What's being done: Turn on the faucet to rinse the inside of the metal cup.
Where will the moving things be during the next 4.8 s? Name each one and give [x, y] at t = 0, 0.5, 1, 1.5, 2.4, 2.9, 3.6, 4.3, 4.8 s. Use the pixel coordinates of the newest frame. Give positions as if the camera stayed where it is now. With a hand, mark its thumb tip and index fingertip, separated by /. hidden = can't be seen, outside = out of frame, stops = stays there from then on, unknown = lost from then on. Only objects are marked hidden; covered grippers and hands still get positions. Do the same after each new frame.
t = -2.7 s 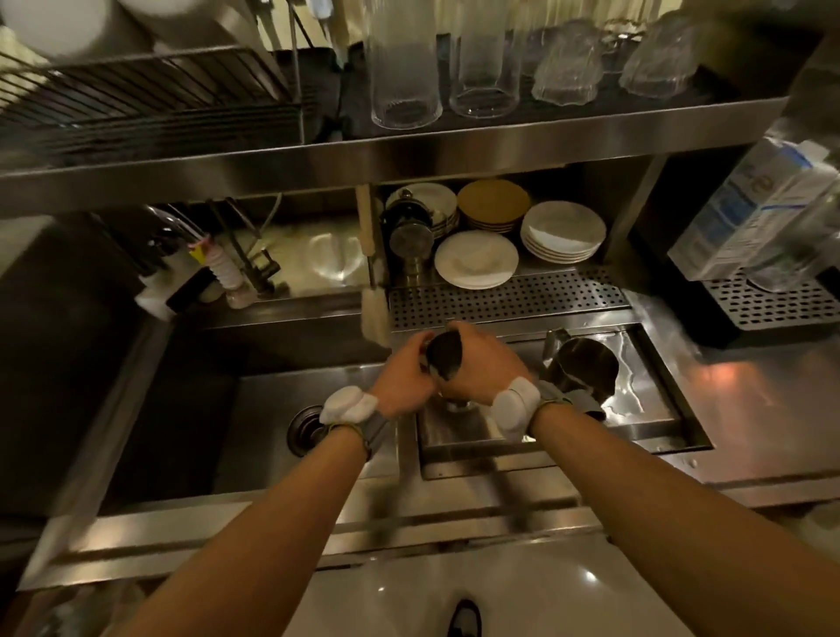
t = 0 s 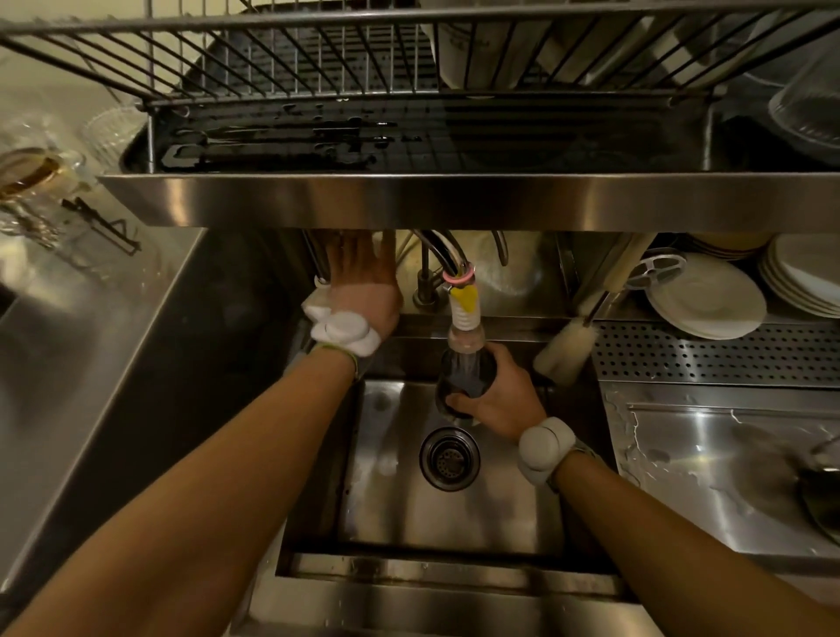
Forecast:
stainless steel cup with handle: [465, 381] [461, 375] [462, 367] [464, 364] [469, 377] [469, 381] [463, 411] [417, 395] [421, 387]
left hand: [379, 282]/[378, 245] [391, 405]/[397, 399] [399, 403]/[401, 399] [383, 390]/[397, 387] [384, 388]/[394, 385] [388, 384]/[400, 377] [433, 373]/[437, 364] [428, 379]/[431, 366] [431, 374]/[436, 359]
right hand: [445, 398]/[475, 342] [445, 391]/[472, 337] [447, 380]/[471, 324] [448, 378]/[470, 321] [454, 382]/[471, 324] [452, 387]/[465, 332] [464, 436]/[471, 370] [488, 412]/[494, 378] [491, 410]/[495, 377]

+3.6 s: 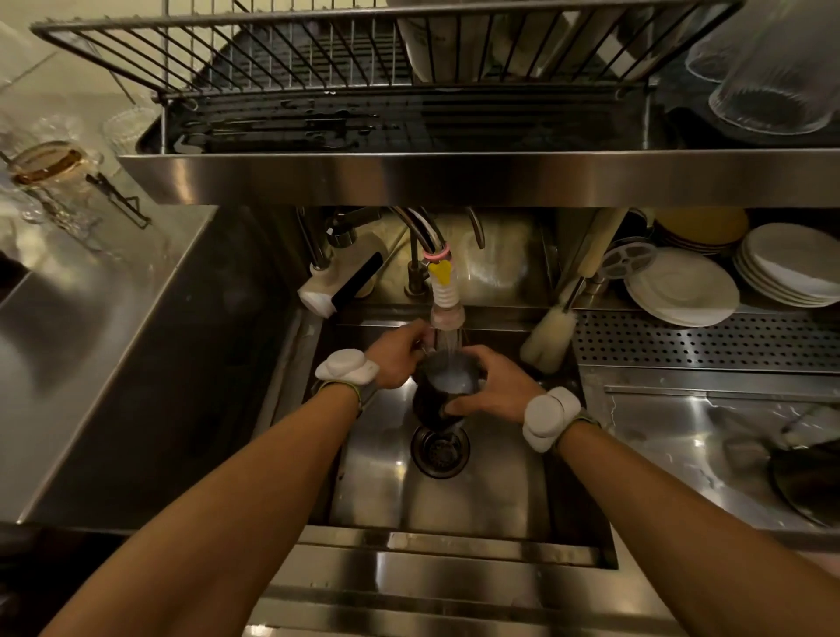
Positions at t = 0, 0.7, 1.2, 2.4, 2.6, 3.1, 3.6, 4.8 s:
stainless steel cup with handle: [446, 389] [403, 373] [406, 366] [450, 346] [447, 351] [446, 353] [448, 359] [426, 363]
left hand: [418, 354]/[423, 346] [413, 358]/[416, 347] [415, 353]/[421, 340] [366, 342]/[381, 338] [365, 343]/[380, 338] [361, 341]/[376, 335] [366, 338]/[380, 334] [426, 337]/[423, 347]
right hand: [446, 410]/[455, 351] [470, 389]/[477, 360] [472, 388]/[478, 359] [431, 357]/[446, 304] [432, 360]/[441, 310] [433, 364]/[440, 314] [438, 373]/[441, 326] [452, 387]/[473, 320]

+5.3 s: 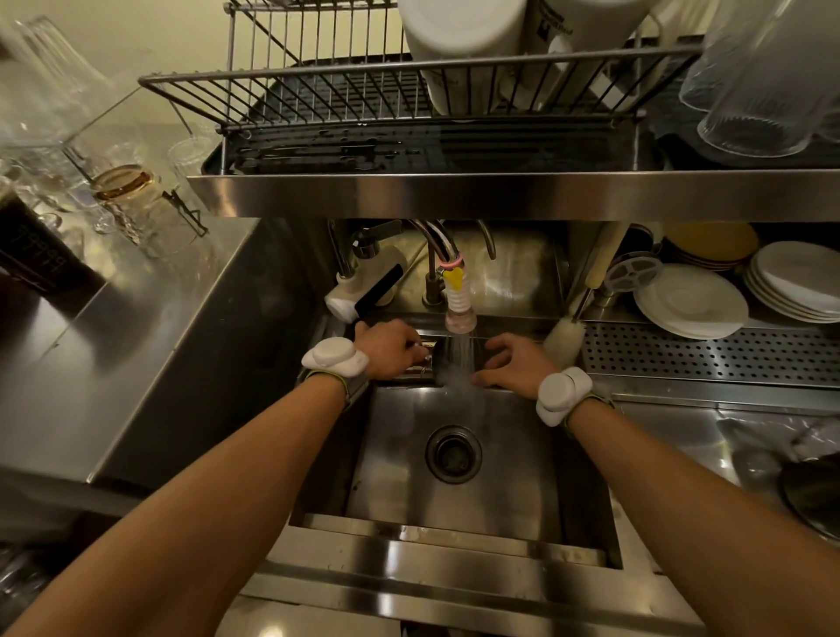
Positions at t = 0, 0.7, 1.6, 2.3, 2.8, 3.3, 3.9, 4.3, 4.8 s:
stainless steel cup with handle: [420, 361] [410, 358] [458, 360] [455, 348] [460, 346] [462, 346] [458, 356] [461, 351] [456, 369]
left hand: [426, 343]/[419, 352] [423, 351]/[413, 352] [423, 341]/[436, 350] [402, 322]/[406, 332] [403, 331]/[407, 341] [402, 330]/[407, 341] [407, 327]/[412, 341] [414, 319]/[415, 345] [434, 345]/[438, 363]
right hand: [468, 379]/[485, 342] [466, 372]/[480, 352] [449, 369]/[463, 317] [449, 366]/[456, 315] [453, 363]/[461, 313] [455, 367]/[461, 317] [451, 367]/[455, 320] [456, 365]/[460, 316] [454, 382]/[465, 320]

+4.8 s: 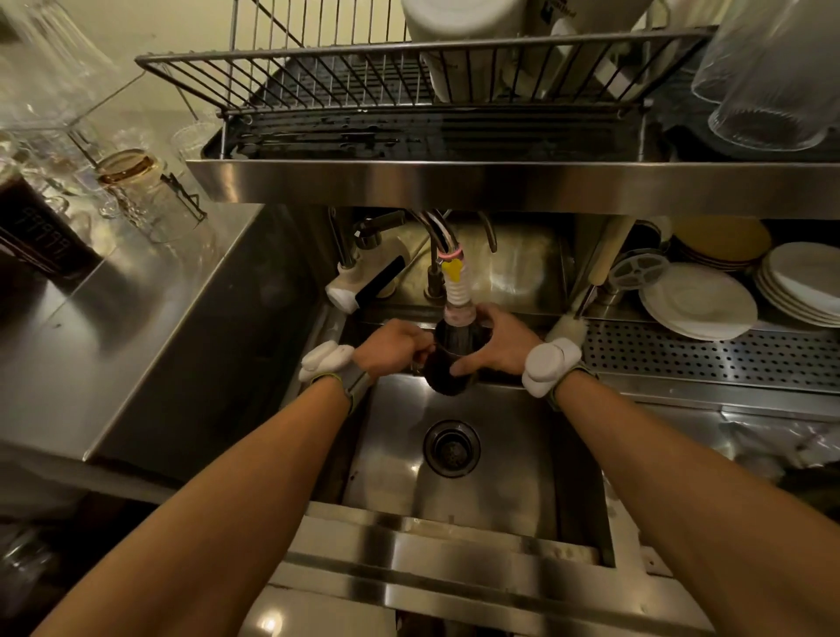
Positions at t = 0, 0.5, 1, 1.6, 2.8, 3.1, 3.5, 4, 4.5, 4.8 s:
stainless steel cup with handle: [453, 359] [427, 347] [418, 316] [449, 353] [467, 336] [457, 340] [457, 344] [422, 336] [422, 322] [459, 370]
left hand: [432, 334]/[436, 352] [425, 331]/[408, 337] [419, 317]/[406, 318] [432, 323]/[433, 344] [406, 304]/[412, 328] [406, 303]/[411, 328] [434, 322]/[437, 334] [424, 331]/[413, 331] [427, 325]/[416, 328] [447, 330]/[441, 360]
right hand: [450, 371]/[465, 310] [468, 368]/[480, 320] [469, 361]/[484, 322] [466, 372]/[479, 311] [453, 346]/[467, 292] [448, 349]/[458, 297] [449, 357]/[465, 299] [465, 383]/[484, 320] [465, 380]/[484, 322] [456, 390]/[491, 332]

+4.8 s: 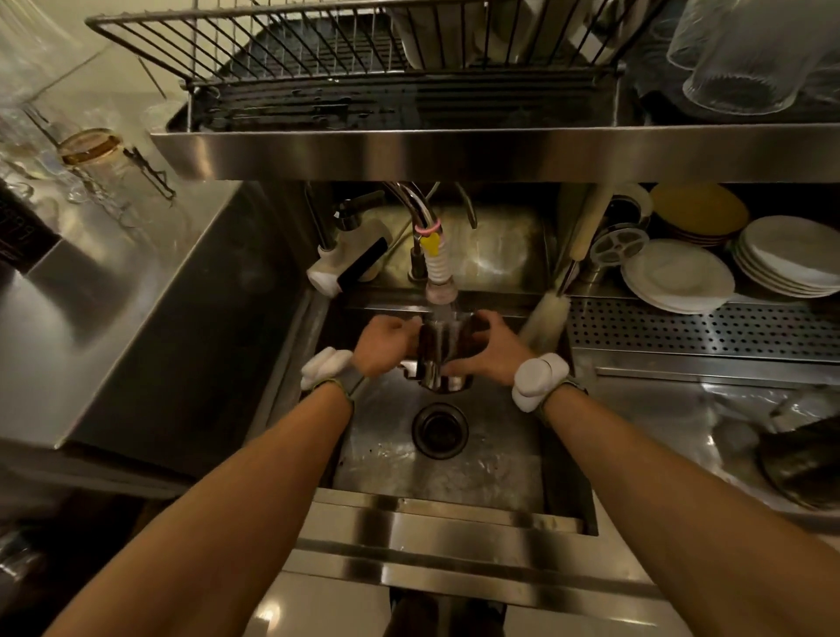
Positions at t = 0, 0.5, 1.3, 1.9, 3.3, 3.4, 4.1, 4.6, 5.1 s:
stainless steel cup with handle: [444, 352] [441, 340] [437, 343] [443, 347] [438, 343] [435, 343] [433, 348] [456, 335] [444, 341]
left hand: [430, 312]/[425, 343] [382, 314]/[405, 338] [437, 329]/[435, 328] [443, 311]/[450, 341] [445, 331]/[440, 340] [458, 326]/[445, 338] [381, 312]/[399, 342] [400, 314]/[415, 339] [422, 312]/[436, 346]
right hand: [440, 372]/[475, 313] [416, 339]/[457, 324] [436, 332]/[446, 332] [454, 326]/[447, 338] [474, 326]/[458, 327] [470, 332]/[471, 326] [410, 347]/[445, 328] [433, 328]/[467, 328] [456, 304]/[452, 324]

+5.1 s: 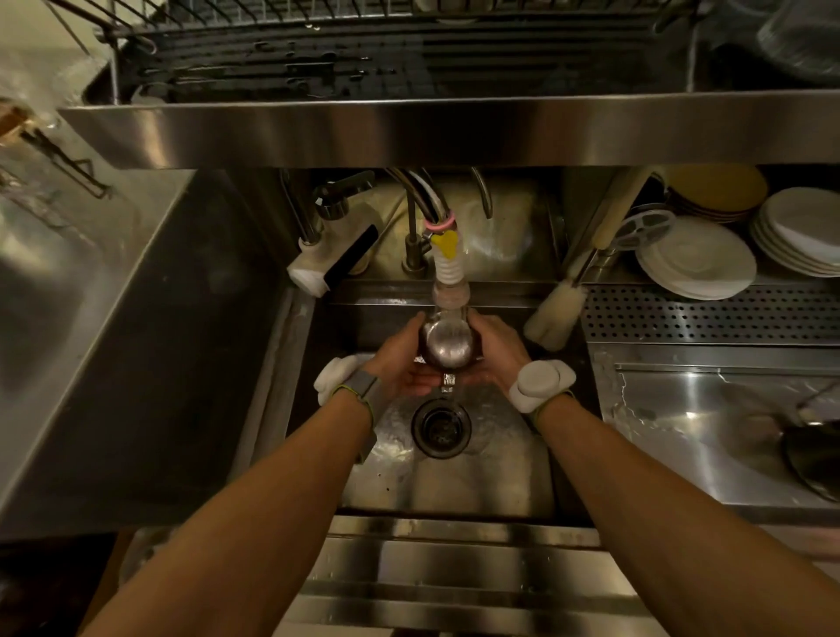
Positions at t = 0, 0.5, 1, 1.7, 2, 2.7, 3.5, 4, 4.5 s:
stainless steel cup with handle: [449, 344] [447, 346] [439, 346] [462, 331] [437, 337] [452, 342] [444, 354] [441, 358] [448, 347]
left hand: [423, 313]/[439, 349] [407, 323]/[428, 387] [384, 323]/[396, 363] [391, 313]/[396, 346] [417, 307]/[431, 331] [383, 306]/[397, 349] [396, 314]/[397, 342] [393, 280]/[375, 277] [386, 213]/[363, 207]
right hand: [462, 304]/[456, 324] [422, 370]/[459, 319] [413, 371]/[439, 317] [431, 343]/[469, 303] [454, 302]/[450, 322] [471, 316]/[459, 343] [424, 368]/[454, 322] [432, 365]/[451, 316] [432, 368]/[454, 309]

